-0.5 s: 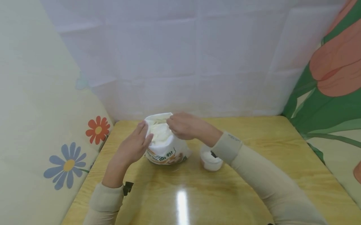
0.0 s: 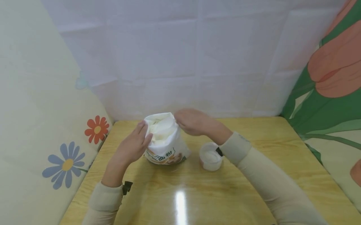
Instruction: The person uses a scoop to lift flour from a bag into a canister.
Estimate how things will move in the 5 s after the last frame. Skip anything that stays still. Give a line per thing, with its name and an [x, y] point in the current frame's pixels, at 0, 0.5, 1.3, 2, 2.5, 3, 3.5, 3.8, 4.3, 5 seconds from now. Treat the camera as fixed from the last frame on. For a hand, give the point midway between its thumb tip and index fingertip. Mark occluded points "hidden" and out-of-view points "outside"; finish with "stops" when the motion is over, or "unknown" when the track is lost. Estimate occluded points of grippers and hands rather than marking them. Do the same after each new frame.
translucent plastic scoop: [165, 124] [172, 119] [198, 122] [217, 135] [223, 143] [223, 149] [221, 149] [220, 150] [219, 149] [222, 133]
right hand: [178, 123] [189, 118] [217, 123] [235, 138] [240, 146] [239, 151] [236, 149] [234, 148] [232, 146] [240, 135]

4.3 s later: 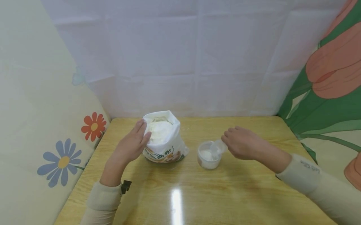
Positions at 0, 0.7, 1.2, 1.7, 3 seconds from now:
translucent plastic scoop: [218, 148] [222, 132] [203, 120] [189, 118] [170, 119]
right hand: [231, 145] [240, 134] [221, 119] [206, 117] [182, 115]

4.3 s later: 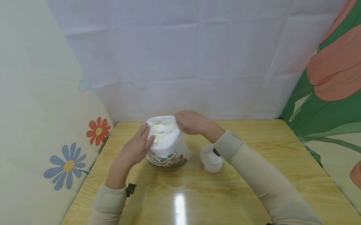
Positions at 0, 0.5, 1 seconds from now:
translucent plastic scoop: [167, 126] [168, 125] [173, 121]
right hand: [179, 123] [181, 122] [187, 121]

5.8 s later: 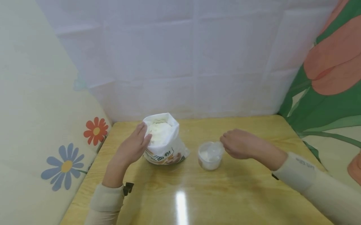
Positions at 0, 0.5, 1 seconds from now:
translucent plastic scoop: [215, 151] [219, 139] [206, 122]
right hand: [228, 148] [235, 138] [223, 123]

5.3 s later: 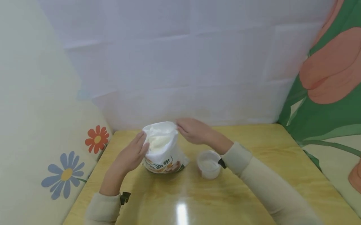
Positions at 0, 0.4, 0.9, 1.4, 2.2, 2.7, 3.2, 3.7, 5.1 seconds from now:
translucent plastic scoop: [164, 129] [167, 129] [178, 129] [197, 134] [212, 143] [218, 149] [223, 153] [222, 154] [216, 154]
right hand: [178, 130] [183, 131] [195, 132] [215, 138] [230, 147] [235, 154] [239, 156] [238, 157] [229, 150]

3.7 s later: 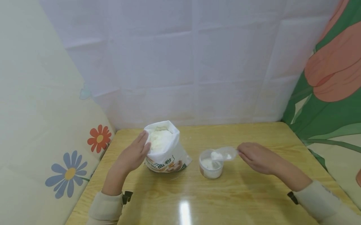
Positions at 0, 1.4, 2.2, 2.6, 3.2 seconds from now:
translucent plastic scoop: [225, 154] [219, 153] [219, 138] [201, 129] [178, 132]
right hand: [242, 156] [232, 149] [236, 138] [219, 128] [193, 128]

